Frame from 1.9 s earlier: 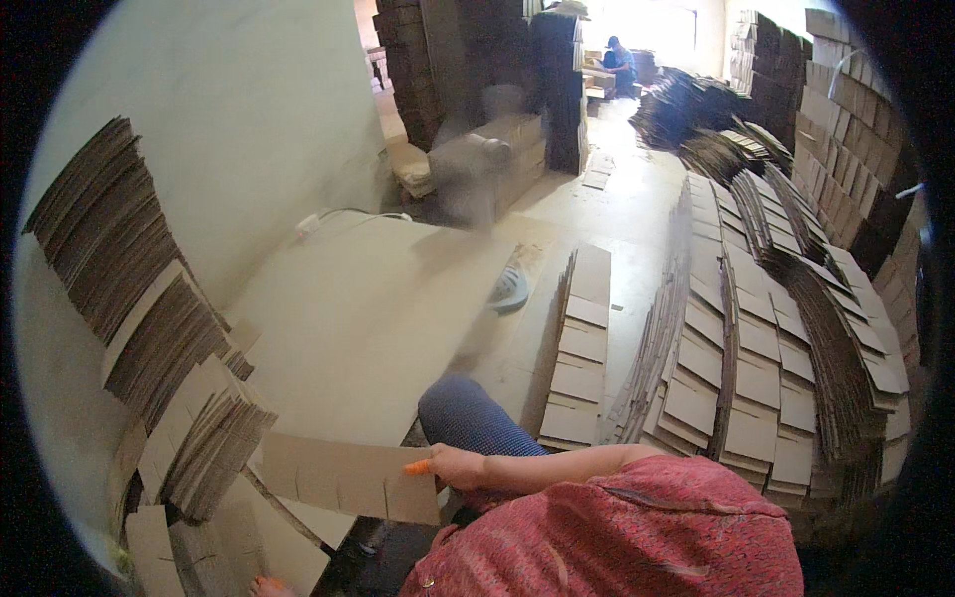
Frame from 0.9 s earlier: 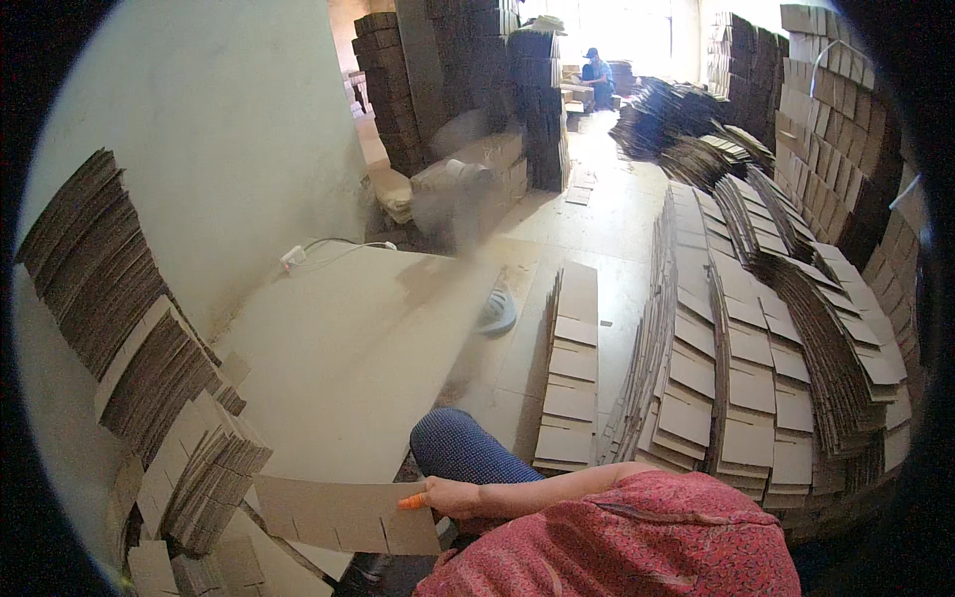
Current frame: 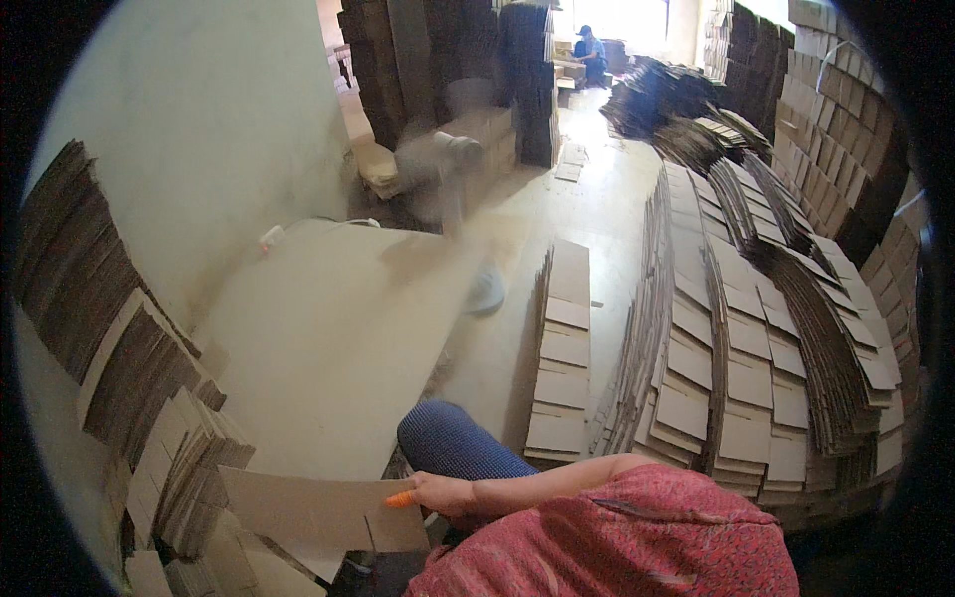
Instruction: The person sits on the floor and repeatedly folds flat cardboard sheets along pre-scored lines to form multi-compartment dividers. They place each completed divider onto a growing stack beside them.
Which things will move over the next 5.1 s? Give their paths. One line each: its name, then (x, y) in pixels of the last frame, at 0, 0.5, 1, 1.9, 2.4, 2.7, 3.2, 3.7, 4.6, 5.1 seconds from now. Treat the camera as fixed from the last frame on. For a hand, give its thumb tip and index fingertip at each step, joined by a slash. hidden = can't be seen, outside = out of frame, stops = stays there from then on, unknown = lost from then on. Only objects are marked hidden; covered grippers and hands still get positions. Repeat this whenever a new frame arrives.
short slotted cardboard strip: (324, 510) (320, 503) (322, 506) (312, 450) (232, 467) (250, 477) (278, 483) (275, 487) (284, 481) (236, 485)
long slotted cardboard strip: hidden hidden hidden outside outside outside (339, 560) (348, 534) outside outside
left hand: outside outside outside (219, 555)/(225, 566) (224, 534)/(223, 536) (307, 511)/(308, 510) (273, 561)/(252, 551) (288, 583)/(289, 579) (271, 579)/(262, 577) (272, 518)/(271, 512)
right hand: (392, 502)/(389, 507) (389, 494)/(384, 501) (392, 497)/(387, 506) (410, 461)/(402, 461) (347, 476)/(335, 467) (342, 462)/(338, 459) (321, 502)/(303, 454) (331, 491)/(326, 480) (368, 469)/(332, 454) (339, 481)/(293, 464)

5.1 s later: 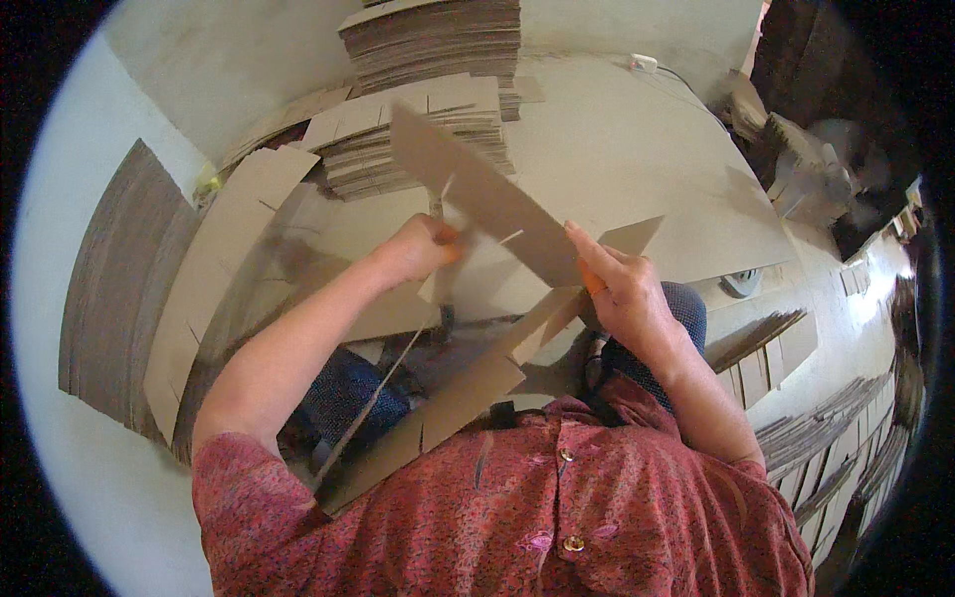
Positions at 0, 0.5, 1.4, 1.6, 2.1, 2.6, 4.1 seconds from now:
short slotted cardboard strip: (489, 199) (493, 222) (492, 237) (485, 227) (532, 225) (598, 162) (687, 178)
long slotted cardboard strip: (477, 385) (487, 378) (485, 392) (488, 383) (508, 356) (560, 273) (615, 245)
long slotted cardboard strip: (400, 355) (422, 368) (431, 374) (434, 361) (468, 333) (537, 258) (600, 211)
long slotted cardboard strip: hidden hidden (337, 266) (335, 345) (409, 325) (513, 225) (551, 178)
short slotted cardboard strip: (391, 109) (391, 109) (391, 109) (391, 109) (391, 109) (406, 104) (555, 157)
left hand: (459, 253)/(456, 249) (483, 266)/(489, 263) (328, 264)/(325, 265) (369, 258)/(360, 263) (456, 229)/(454, 240) (450, 141)/(436, 101) (531, 229)/(540, 213)
right hand: (589, 275)/(573, 227) (578, 269)/(552, 235) (567, 282)/(548, 243) (588, 296)/(564, 250) (592, 253)/(572, 217) (636, 191)/(623, 168) (651, 270)/(625, 264)

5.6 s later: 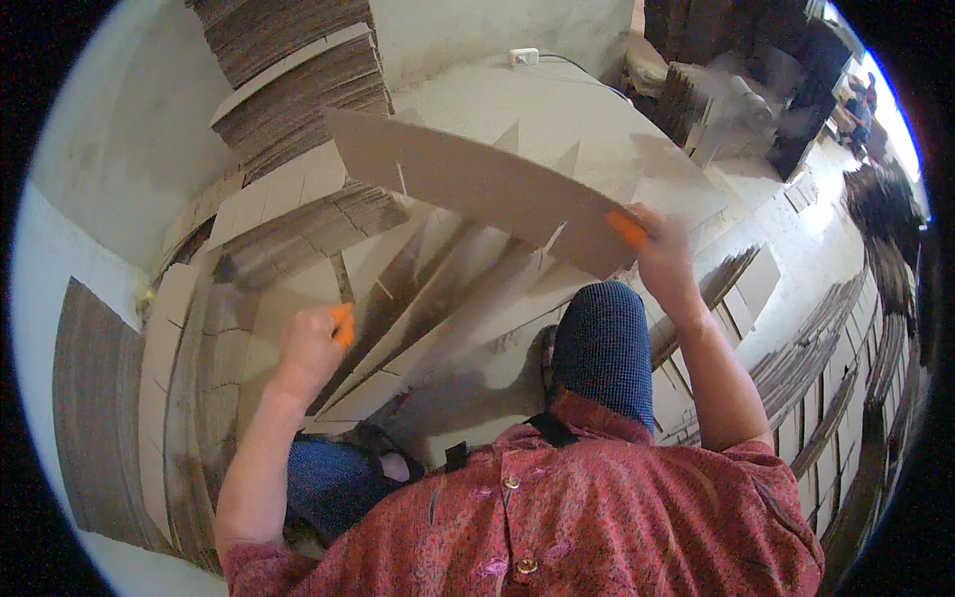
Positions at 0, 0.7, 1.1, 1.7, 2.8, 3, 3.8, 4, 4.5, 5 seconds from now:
short slotted cardboard strip: (564, 192) (564, 192) (564, 192) (564, 192) (521, 182) (502, 172) (500, 163) stops
long slotted cardboard strip: (452, 325) (452, 325) (452, 325) (452, 325) (473, 348) (461, 341) (439, 361) stops
long slotted cardboard strip: (418, 296) (418, 296) (463, 295) (439, 299) (400, 313) (411, 310) (362, 335) (345, 344) stops
long slotted cardboard strip: (373, 276) (373, 276) (373, 276) (373, 276) (360, 293) (358, 292) (338, 313) (338, 313) (338, 313) (353, 295)
short slotted cardboard strip: (480, 182) (490, 222) (501, 224) (502, 228) (474, 241) (468, 234) (464, 232) stops
short slotted cardboard strip: (281, 194) (281, 194) (281, 194) (281, 194) (281, 194) (281, 180) (409, 205) (400, 213) (409, 274) (401, 280)
left hand: (351, 321)/(348, 317) (419, 291)/(408, 270) (448, 272)/(439, 270) (464, 277)/(445, 270) (397, 243)/(378, 249) (348, 212)/(328, 204) (442, 311)/(456, 280) (335, 221)/(307, 192) (316, 229)/(316, 224) (384, 305)/(371, 295)
right hand: (621, 226)/(612, 218) (585, 269)/(581, 261) (597, 276)/(594, 268) (597, 293)/(587, 251) (580, 283)/(548, 247) (562, 272)/(534, 239) (505, 238)/(499, 214) (558, 229)/(547, 210) (534, 305)/(530, 294) (539, 313)/(506, 268)

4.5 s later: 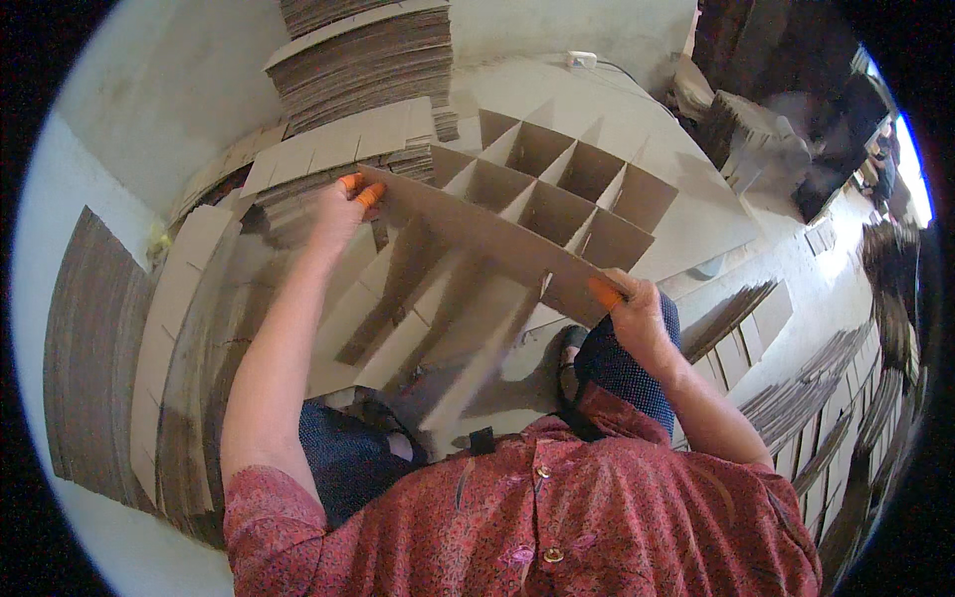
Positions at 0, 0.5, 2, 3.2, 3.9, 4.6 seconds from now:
long slotted cardboard strip: (515, 321) (515, 321) (505, 288) (526, 283) stops
long slotted cardboard strip: (436, 291) (436, 291) (448, 257) (472, 243) stops
long slotted cardboard strip: (376, 276) (400, 256) (400, 242) (419, 209) (417, 214) (422, 226)
short slotted cardboard strip: (485, 239) (485, 240) (499, 240) (508, 235) stops
short slotted cardboard strip: (337, 143) (337, 143) (316, 179) (435, 271) (426, 279) (454, 298)
left hand: (376, 181)/(375, 177) (443, 269)/(428, 257) (352, 178)/(347, 171) (343, 218)/(339, 210) (360, 270)/(362, 251) (357, 274)/(369, 259)
right hand: (595, 291)/(591, 279) (601, 298)/(581, 250) (569, 277)/(551, 241) (527, 325)/(524, 312) (539, 338)/(505, 297) (596, 255)/(623, 227)

